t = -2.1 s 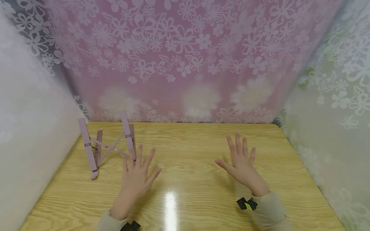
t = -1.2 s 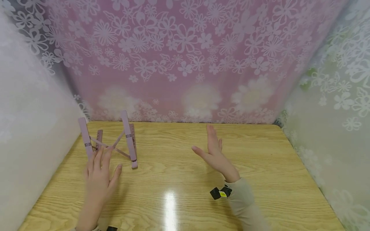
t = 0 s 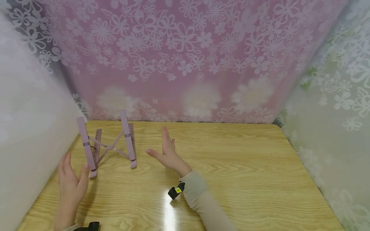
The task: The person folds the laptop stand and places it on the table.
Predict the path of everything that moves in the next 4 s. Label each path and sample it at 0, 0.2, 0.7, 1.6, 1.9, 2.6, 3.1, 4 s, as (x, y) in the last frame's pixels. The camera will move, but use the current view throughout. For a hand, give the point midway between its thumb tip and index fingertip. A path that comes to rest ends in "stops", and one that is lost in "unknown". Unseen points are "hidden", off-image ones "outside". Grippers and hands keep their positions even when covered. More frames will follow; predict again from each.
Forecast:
left hand: (83, 159) (84, 161) (92, 163) (98, 163) stops
right hand: (159, 136) (152, 140) (142, 149) (136, 151) stops

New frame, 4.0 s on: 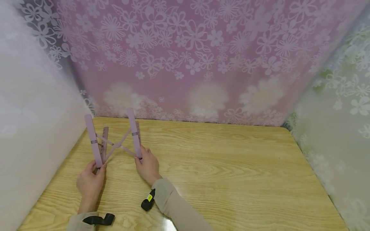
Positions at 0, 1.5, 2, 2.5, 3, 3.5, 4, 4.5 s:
pink folding laptop stand: (117, 145) (123, 147) (126, 148) (133, 148) (139, 147) (146, 146) (152, 147) (158, 147)
left hand: (106, 162) (112, 165) (114, 165) (123, 165) (127, 165) (134, 164) (141, 165) (146, 164)
right hand: (141, 150) (147, 154) (150, 155) (157, 154) (161, 154) (168, 155) (174, 155) (179, 156)

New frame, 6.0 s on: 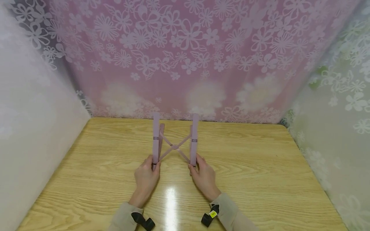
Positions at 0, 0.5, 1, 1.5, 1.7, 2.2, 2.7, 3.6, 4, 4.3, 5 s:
pink folding laptop stand: (175, 147) (180, 148) (187, 149) (190, 149) (191, 150) (194, 150) stops
left hand: (162, 160) (166, 162) (172, 163) (175, 164) (176, 164) (179, 164) (179, 162) (174, 143) (178, 144) stops
right hand: (194, 159) (199, 160) (206, 161) (209, 162) (210, 162) (213, 162) (213, 162) (226, 144) (220, 144) (219, 146) (218, 147)

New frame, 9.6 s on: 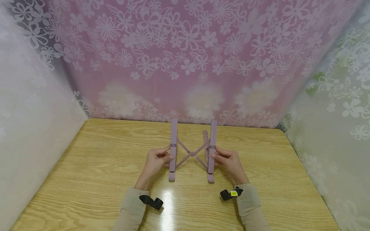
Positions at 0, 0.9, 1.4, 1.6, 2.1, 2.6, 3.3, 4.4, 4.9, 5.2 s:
pink folding laptop stand: (193, 154) (195, 146) stops
left hand: (176, 151) (191, 149) (192, 150) (193, 150) (193, 147) (188, 143) (202, 163) (203, 178) stops
right hand: (217, 150) (206, 147) (201, 148) (200, 148) (202, 146) (208, 136) (203, 117) (197, 118) stops

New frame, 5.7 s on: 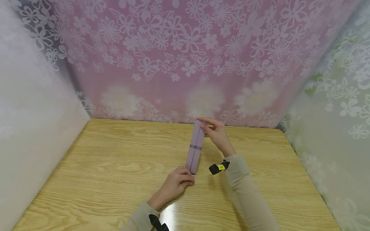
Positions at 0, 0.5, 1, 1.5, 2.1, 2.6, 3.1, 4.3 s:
pink folding laptop stand: (195, 149) (196, 149) (197, 149) (198, 149) (198, 149) (196, 148) (194, 147) (194, 141)
left hand: (198, 182) (192, 181) (188, 180) (184, 176) (186, 176) (179, 170) (176, 166) (176, 149)
right hand: (204, 122) (206, 122) (211, 124) (214, 125) (213, 127) (215, 130) (213, 130) (213, 126)

